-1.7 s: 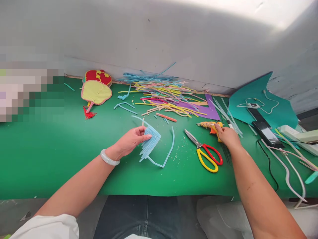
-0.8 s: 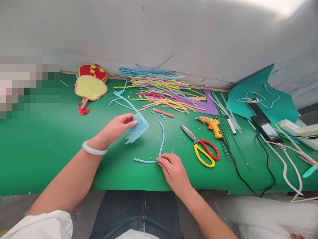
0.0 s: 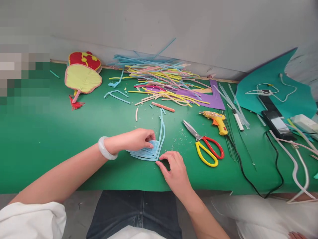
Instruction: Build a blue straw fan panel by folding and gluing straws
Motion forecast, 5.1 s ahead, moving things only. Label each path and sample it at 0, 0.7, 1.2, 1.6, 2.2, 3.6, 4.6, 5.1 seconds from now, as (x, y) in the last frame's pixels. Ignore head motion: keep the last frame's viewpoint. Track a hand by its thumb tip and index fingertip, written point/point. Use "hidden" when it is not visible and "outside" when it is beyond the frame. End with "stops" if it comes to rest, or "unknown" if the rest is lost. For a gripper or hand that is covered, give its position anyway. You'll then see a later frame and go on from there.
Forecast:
left hand: (153, 147)/(152, 144) (155, 146)/(154, 143) (154, 147)/(154, 145) (152, 148)/(156, 143) (152, 145)/(158, 144) (152, 153)/(154, 153) stops

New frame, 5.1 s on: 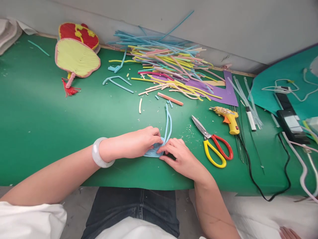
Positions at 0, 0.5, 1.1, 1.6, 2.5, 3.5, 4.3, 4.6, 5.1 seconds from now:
left hand: (153, 145)/(158, 149) (149, 144)/(156, 149) (150, 140)/(163, 140) (151, 140)/(163, 140) (143, 146)/(148, 146) (143, 154)/(146, 152) (140, 154)/(144, 150) (135, 152)/(137, 152) (134, 152)/(134, 153)
right hand: (161, 156)/(159, 155) (161, 156)/(156, 151) (161, 156)/(153, 147) (160, 156)/(157, 153) stops

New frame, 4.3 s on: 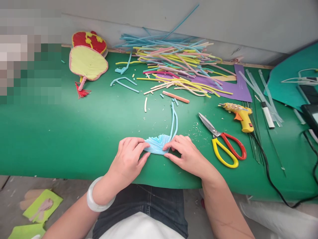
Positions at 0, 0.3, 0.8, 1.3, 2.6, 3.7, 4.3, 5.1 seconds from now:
left hand: (147, 152)/(150, 148) (141, 149)/(143, 149) (140, 149)/(140, 150) (140, 149)/(141, 146) (148, 152)/(150, 153) (148, 150)/(149, 155) (146, 152)/(151, 147) (149, 151)/(150, 152)

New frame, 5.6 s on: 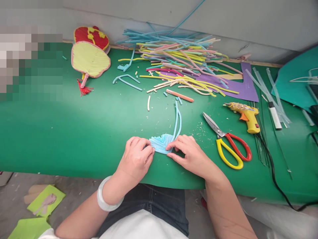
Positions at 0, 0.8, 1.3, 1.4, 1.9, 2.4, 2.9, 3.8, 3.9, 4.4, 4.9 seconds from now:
blue straw fan panel: (160, 143) (164, 142) (163, 143) (162, 143) (159, 144) (159, 144) (161, 144) (166, 143) stops
left hand: (152, 149)/(152, 155) (159, 148)/(159, 152) (156, 147)/(156, 151) (154, 146)/(154, 149) (123, 125)/(123, 127) (140, 125)/(142, 128) (142, 128)/(152, 123) (160, 137)/(161, 136) (161, 138)/(160, 137) (165, 138)/(164, 137) (164, 136)/(165, 135)
right hand: (169, 154)/(167, 152) (169, 154)/(167, 152) (169, 154)/(167, 152) (169, 154)/(167, 152) (169, 153)/(167, 152) (168, 153)/(167, 152) (180, 139)/(179, 141) (189, 132)/(188, 133) (189, 132)/(189, 133) (190, 132)/(189, 133) (179, 150)/(179, 152)

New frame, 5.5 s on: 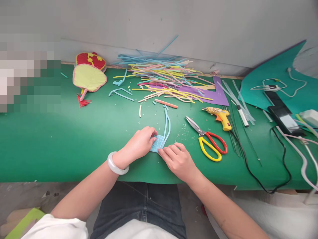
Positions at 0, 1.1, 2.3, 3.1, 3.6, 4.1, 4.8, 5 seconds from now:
blue straw fan panel: (158, 143) (149, 147) stops
bent blue straw: (162, 148) (155, 157) (157, 156) (157, 156) (154, 157) (158, 154) stops
yellow hot glue gun: (220, 115) (220, 115) (220, 115) (220, 115) (219, 114) (219, 116) (203, 145) (187, 155)
left hand: (154, 138)/(156, 138) (155, 180)/(154, 155) (159, 176)/(155, 154) (162, 177)/(155, 154) (157, 173)/(154, 153) (156, 174)/(157, 156) (159, 175)/(158, 158) (159, 175)/(158, 158)
right hand: (162, 153)/(158, 153) (162, 159)/(158, 148) (163, 161)/(162, 145) (163, 162)/(161, 147) (222, 118)/(229, 117) (218, 122)/(222, 124) (194, 151)/(198, 167) (180, 160)/(189, 177)

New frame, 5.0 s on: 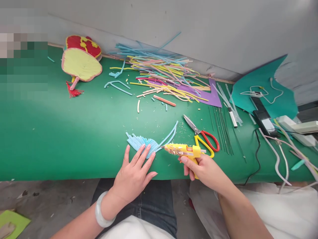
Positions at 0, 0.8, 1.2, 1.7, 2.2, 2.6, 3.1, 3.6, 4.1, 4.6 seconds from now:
yellow hot glue gun: (186, 151) (179, 154) (181, 152) stops

